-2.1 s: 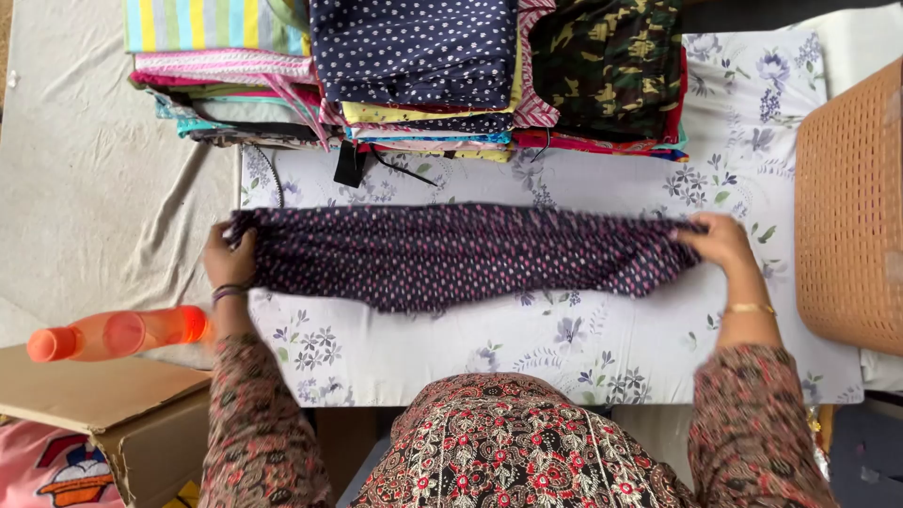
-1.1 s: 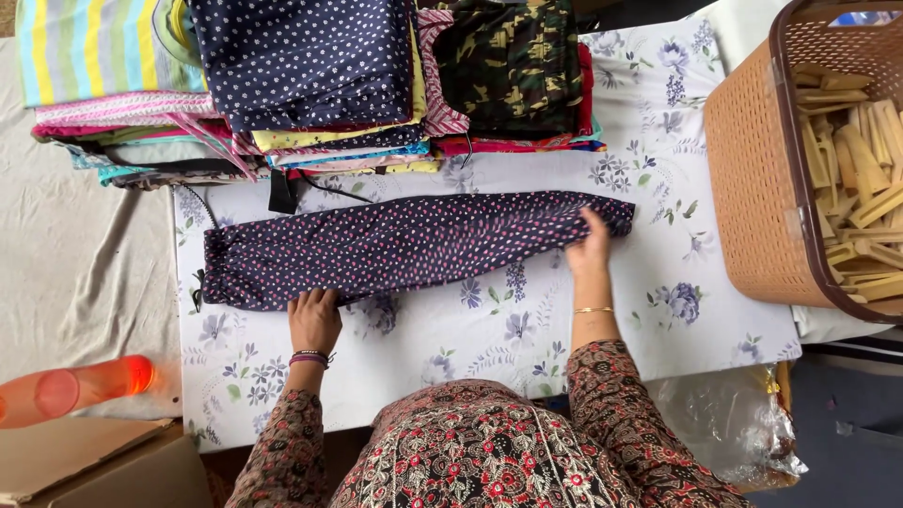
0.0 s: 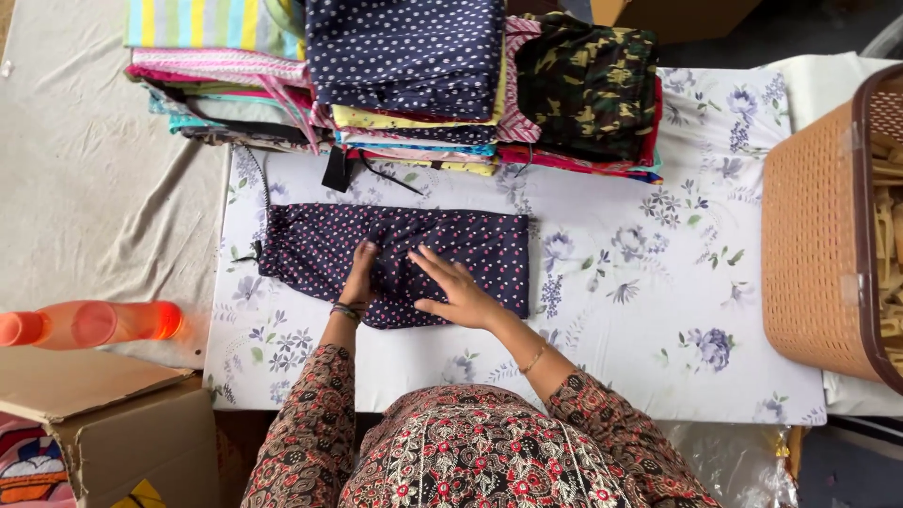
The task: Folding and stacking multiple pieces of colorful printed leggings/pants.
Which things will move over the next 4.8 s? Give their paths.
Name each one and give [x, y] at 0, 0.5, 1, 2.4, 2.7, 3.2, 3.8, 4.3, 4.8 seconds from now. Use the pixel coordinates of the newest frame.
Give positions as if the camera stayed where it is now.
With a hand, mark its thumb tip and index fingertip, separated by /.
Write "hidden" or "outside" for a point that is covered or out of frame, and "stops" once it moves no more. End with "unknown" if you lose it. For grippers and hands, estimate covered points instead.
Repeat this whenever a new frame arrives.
navy leggings with pink and white heart print: [399, 261] [400, 253] [393, 257] [441, 277] [439, 279] [524, 280] [604, 63] [590, 53] [579, 67]
left hand: [370, 244]/[371, 235] [417, 279]/[383, 237] [424, 294]/[390, 241] [394, 256]/[398, 252] [402, 262]/[387, 265] [471, 259]/[463, 216] [535, 56]/[550, 36] [581, 63]/[561, 12] [555, 25]/[510, 25]
right hand: [415, 306]/[411, 255] [482, 290]/[485, 259] [493, 246]/[518, 209] [487, 288]/[497, 261] [478, 282]/[493, 263] [580, 285]/[582, 260] [657, 80]/[665, 56] [601, 57]/[635, 8] [590, 75]/[625, 34]

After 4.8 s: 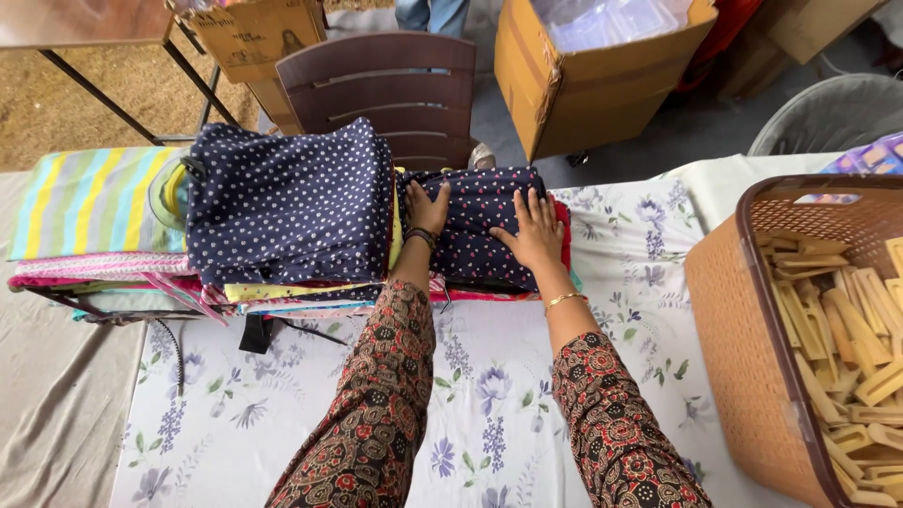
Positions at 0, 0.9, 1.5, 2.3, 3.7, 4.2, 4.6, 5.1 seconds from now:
navy leggings with pink and white heart print: [477, 226] [423, 327] stops
red pants with white flower print: hidden hidden outside outside outside outside [380, 471] [388, 465]
left hand: [450, 183]/[410, 181] outside outside outside outside/[223, 495] outside [233, 495]/[195, 478] [251, 473]/[249, 469]
right hand: [489, 233]/[517, 189] outside/[409, 479] outside/[428, 480] outside outside/[394, 507] outside/[537, 481] [507, 469]/[518, 430] [561, 449]/[563, 420]

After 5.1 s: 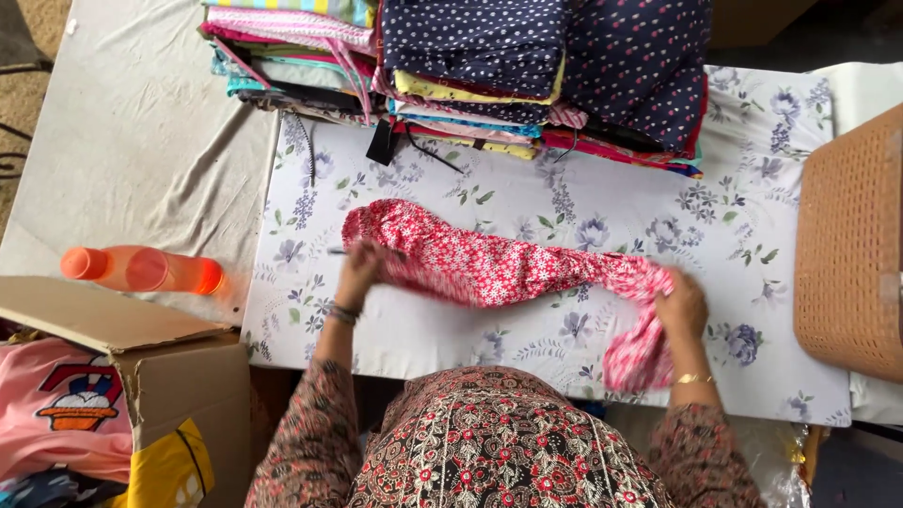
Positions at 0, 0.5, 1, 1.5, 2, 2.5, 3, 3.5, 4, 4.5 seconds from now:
red pants with white flower print: [501, 271] [512, 258] [497, 295] [508, 290] [504, 263] [439, 256] [409, 227] [439, 230] [458, 200] [444, 238]
left hand: [382, 251]/[380, 248] [323, 249]/[319, 233] [350, 292]/[352, 279] [366, 228]/[357, 223] [334, 189]/[330, 185] [256, 166]/[252, 165] [224, 129]/[220, 129] [223, 162]/[209, 139] [252, 215]/[246, 203] [448, 289]/[440, 262]
right hand: [659, 291]/[669, 266] [709, 297]/[713, 278] [594, 273]/[604, 252] [656, 273]/[656, 270] [663, 278]/[670, 281] [528, 349]/[530, 348] [550, 323]/[553, 320] [679, 273]/[678, 266] [608, 277]/[608, 271] [565, 270]/[566, 267]

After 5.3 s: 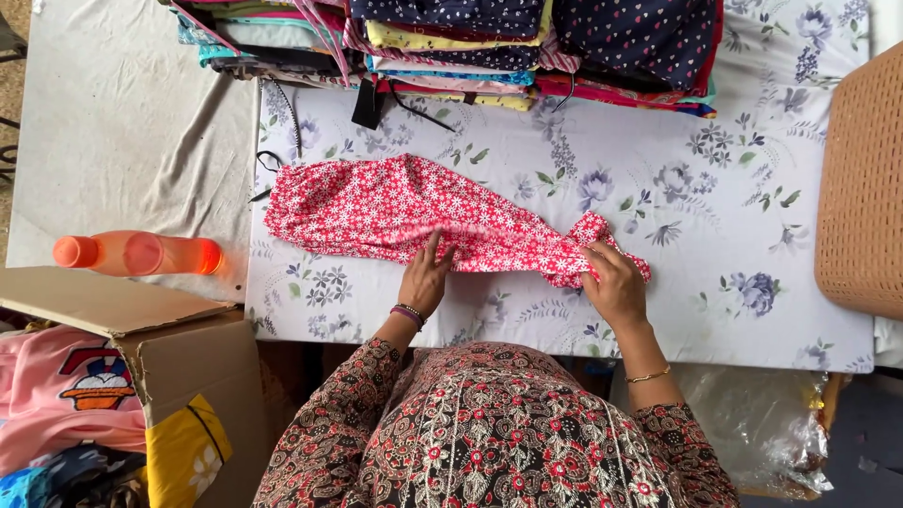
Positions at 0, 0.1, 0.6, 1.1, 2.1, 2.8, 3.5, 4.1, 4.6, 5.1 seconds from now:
red pants with white flower print: [444, 219] [445, 217] [451, 215] [421, 222] [470, 203] [481, 208] [494, 217] [569, 226] [571, 244] [566, 244]
left hand: [441, 265]/[453, 243] [437, 258]/[444, 233] [399, 211]/[396, 196] [349, 201]/[281, 184] [367, 226]/[367, 202] [363, 238]/[358, 208] [403, 255]/[403, 241] [464, 262]/[463, 263] [414, 273]/[418, 262] [401, 257]/[407, 252]
right hand: [587, 270]/[584, 248] [585, 273]/[585, 249] [589, 260]/[583, 243] [524, 284]/[520, 271] [617, 264]/[618, 261] [625, 269]/[627, 271] [728, 236]/[727, 235] [895, 245]/[889, 230] outside/[896, 234] outside/[878, 232]

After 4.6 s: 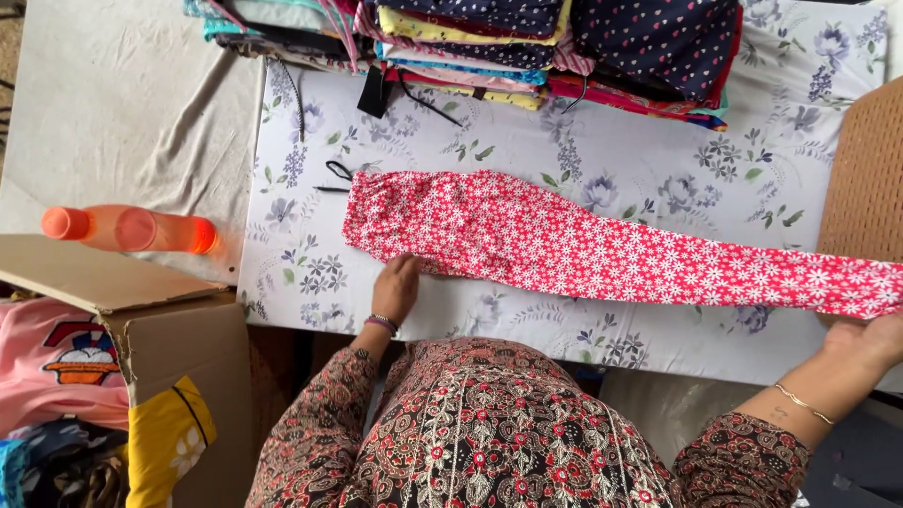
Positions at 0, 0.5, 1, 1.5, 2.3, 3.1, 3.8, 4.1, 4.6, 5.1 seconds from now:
red pants with white flower print: [578, 251] [574, 250] [574, 246] [559, 241] [483, 142] [482, 241] [492, 233] [506, 243] [418, 235] [425, 231]
left hand: [418, 268]/[423, 258] [407, 251]/[413, 247] [410, 270]/[417, 262] [389, 238]/[384, 231] [288, 168]/[288, 174] [283, 212]/[255, 207] [441, 269]/[445, 266] [462, 293]/[465, 273] [353, 207]/[391, 209] [419, 241]/[404, 211]
right hand: outside/[901, 267] outside/[883, 263] outside/[889, 268] outside [789, 176]/[783, 171] [704, 256]/[707, 256] [726, 256]/[726, 252] [751, 238]/[746, 230] [465, 231]/[473, 189] [532, 259]/[535, 219]

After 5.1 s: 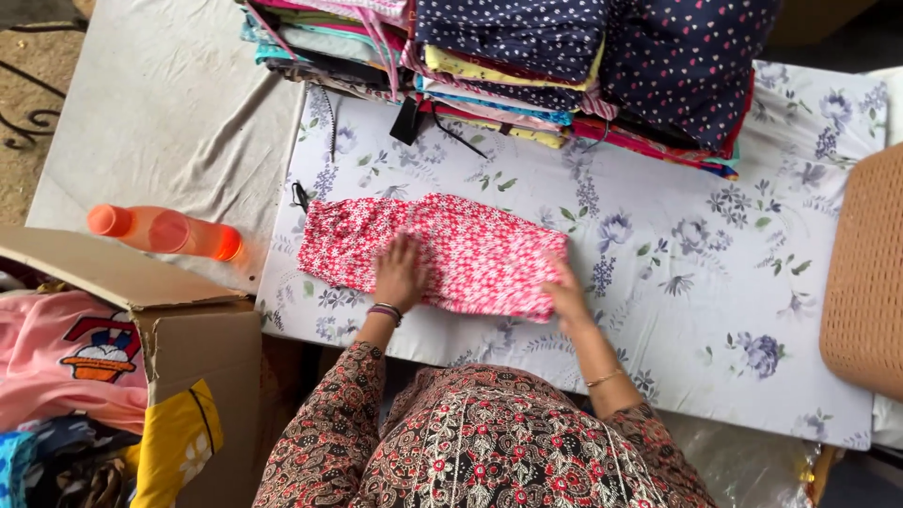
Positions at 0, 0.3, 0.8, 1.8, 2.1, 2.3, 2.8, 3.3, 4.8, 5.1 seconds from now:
navy leggings with pink and white heart print: [689, 68] [689, 68] [689, 68] [689, 68] [689, 68] [689, 68] [672, 41] hidden [630, 140] [630, 140]
red pants with white flower print: [437, 255] [531, 262] [455, 266] [565, 268] [641, 291] [674, 306] [743, 244] outside [668, 59] [648, 69]
left hand: [431, 265]/[418, 236] [483, 294]/[485, 270] [388, 256]/[408, 251] [547, 298]/[557, 275] [653, 220]/[661, 192] [710, 192]/[727, 159] [641, 53]/[631, 10] [642, 69]/[628, 24] [611, 86]/[623, 68] [568, 182]/[589, 147]
right hand: [541, 288]/[545, 249] [639, 256]/[649, 210] [479, 267]/[492, 216] [554, 288]/[554, 275] [656, 308]/[658, 286] [674, 322]/[684, 299] [755, 254]/[770, 216] [754, 25]/outside [668, 143]/[693, 98] [656, 167]/[686, 125]

